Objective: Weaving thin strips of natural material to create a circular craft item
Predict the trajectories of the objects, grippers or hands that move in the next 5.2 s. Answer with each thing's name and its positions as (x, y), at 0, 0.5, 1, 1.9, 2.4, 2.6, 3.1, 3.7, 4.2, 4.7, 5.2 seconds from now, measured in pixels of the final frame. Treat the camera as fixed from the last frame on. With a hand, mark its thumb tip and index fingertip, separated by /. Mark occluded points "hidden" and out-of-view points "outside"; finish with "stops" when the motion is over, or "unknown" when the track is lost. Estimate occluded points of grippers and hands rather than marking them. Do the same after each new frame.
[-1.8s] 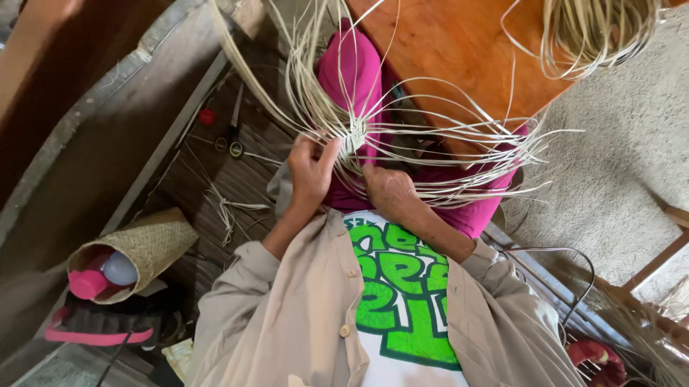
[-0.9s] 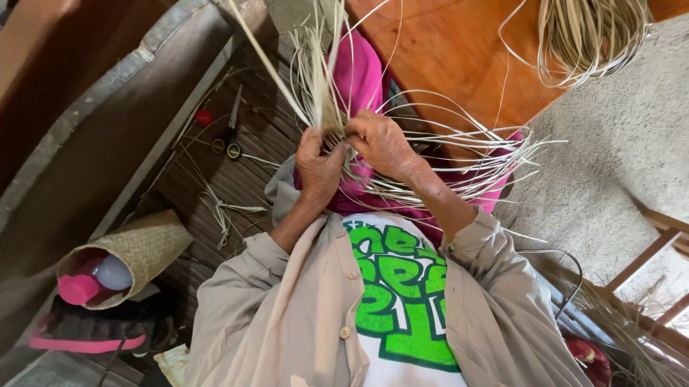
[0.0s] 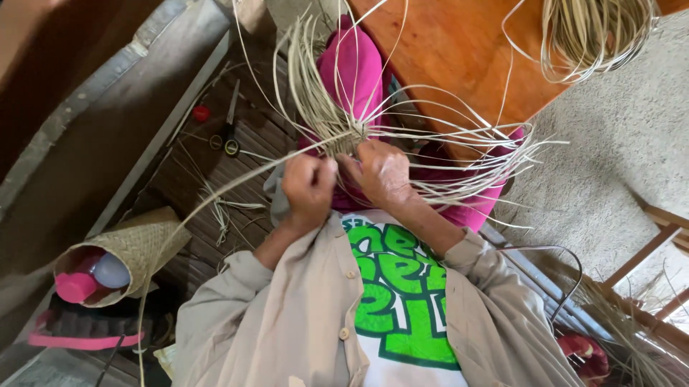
woven straw piece with long loose strips: (344, 142) (345, 138) (351, 134) (358, 128) (351, 131) (339, 134) (333, 137) (332, 141) (335, 142) (333, 144) (332, 149)
left hand: (332, 158)/(324, 173) (322, 141)/(316, 145) (334, 144)/(330, 146) (341, 141)/(338, 137) (331, 142)/(329, 141) (331, 143)/(329, 141) (334, 143)/(329, 140) (325, 139)/(328, 136) (332, 147)/(333, 140) (324, 139)/(327, 138) (330, 143)/(328, 142)
right hand: (339, 162)/(365, 161) (338, 155)/(353, 167) (353, 149)/(360, 140) (354, 188)/(358, 152) (385, 135)/(383, 130) (342, 134)/(338, 128) (318, 138)/(322, 140) (318, 141)/(327, 142) (314, 142)/(332, 149) (325, 149)/(334, 151) (339, 141)/(330, 138)

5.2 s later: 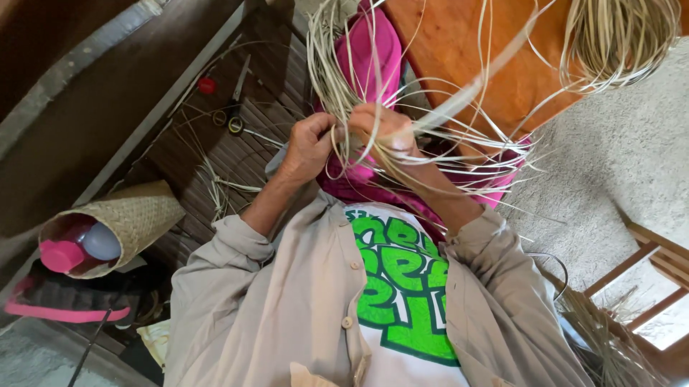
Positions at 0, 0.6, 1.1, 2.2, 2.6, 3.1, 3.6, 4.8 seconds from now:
right hand: (355, 128)/(347, 124) (348, 156)/(343, 143) (344, 108)/(337, 111) (357, 118)/(354, 110) (354, 139)/(347, 137) (352, 119)/(359, 124) (357, 136)/(352, 126) (361, 126)/(354, 125)

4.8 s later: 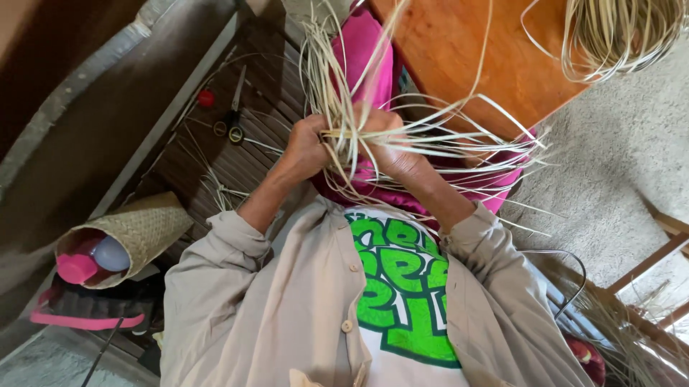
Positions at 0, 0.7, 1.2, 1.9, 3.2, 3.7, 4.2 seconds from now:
woven straw piece with long loose strips: (342, 138) (346, 133) (359, 129) (350, 143) (346, 135) (351, 139) (346, 144)
left hand: (349, 143)/(343, 133) (339, 126)/(337, 127) (346, 123)/(343, 121) (301, 78)/(310, 87) (351, 136)/(331, 124) (348, 124)/(340, 125) (399, 228)/(427, 202)
right hand: (353, 132)/(346, 132) (327, 174)/(341, 126) (549, 110)/(521, 119) (363, 168)/(373, 177) (348, 131)/(342, 122) (271, 222)/(263, 212) (367, 170)/(363, 169)

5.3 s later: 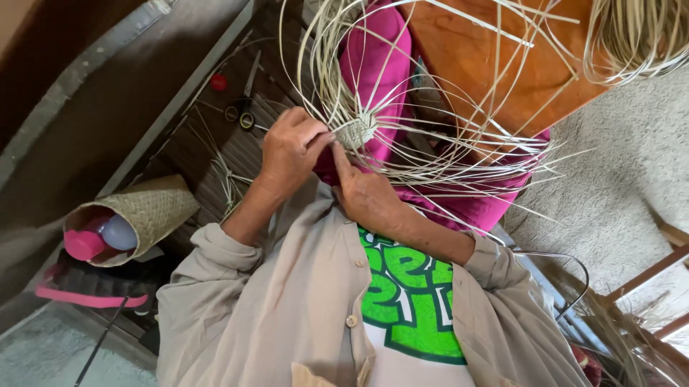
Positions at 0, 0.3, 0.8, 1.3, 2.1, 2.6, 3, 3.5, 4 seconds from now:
left hand: (339, 136)/(324, 133) (290, 142)/(282, 145) (341, 140)/(314, 108) (339, 130)/(317, 132) (327, 127)/(313, 138) (331, 135)/(328, 136) (340, 139)/(339, 134) (344, 139)/(340, 135) (340, 133)/(338, 126)
right hand: (335, 188)/(335, 143) (340, 183)/(344, 136) (339, 182)/(344, 136) (337, 187)/(340, 143) (331, 187)/(330, 143) (331, 185)/(331, 142) (363, 170)/(377, 176) (325, 133)/(334, 131) (331, 126)/(326, 121)

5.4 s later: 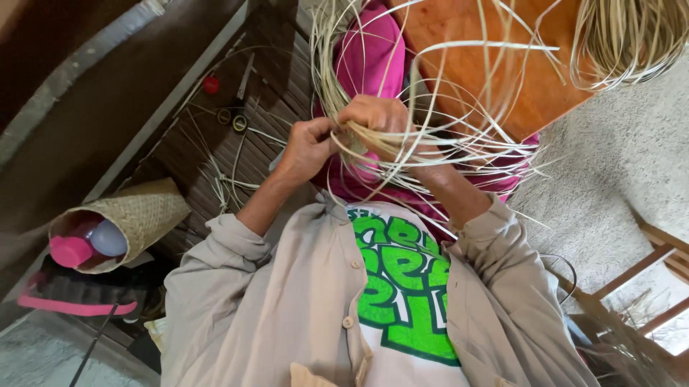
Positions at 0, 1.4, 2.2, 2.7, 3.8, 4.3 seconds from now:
right hand: (342, 123)/(335, 128) (336, 128)/(336, 124) (350, 139)/(340, 123) (337, 138)/(344, 141) (342, 145)/(333, 137) (344, 135)/(345, 125)

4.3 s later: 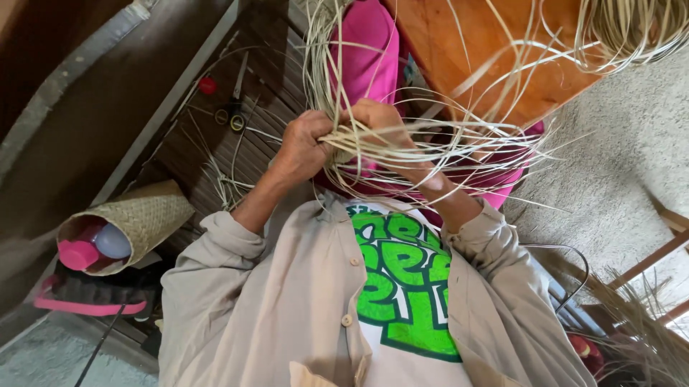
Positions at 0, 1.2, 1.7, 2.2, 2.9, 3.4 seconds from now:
woven straw piece with long loose strips: (342, 142) (343, 132) (360, 124) (363, 115) (360, 125) (351, 136)
left hand: (339, 138)/(339, 136) (339, 138)/(344, 139) (373, 122)/(366, 121) (367, 111)/(362, 115) (356, 119)/(357, 109) (242, 8)/outside
right hand: (339, 134)/(340, 123) (339, 138)/(337, 130) (346, 140)/(354, 124) (359, 167)/(361, 140) (404, 224)/(381, 204) (376, 169)/(374, 170)

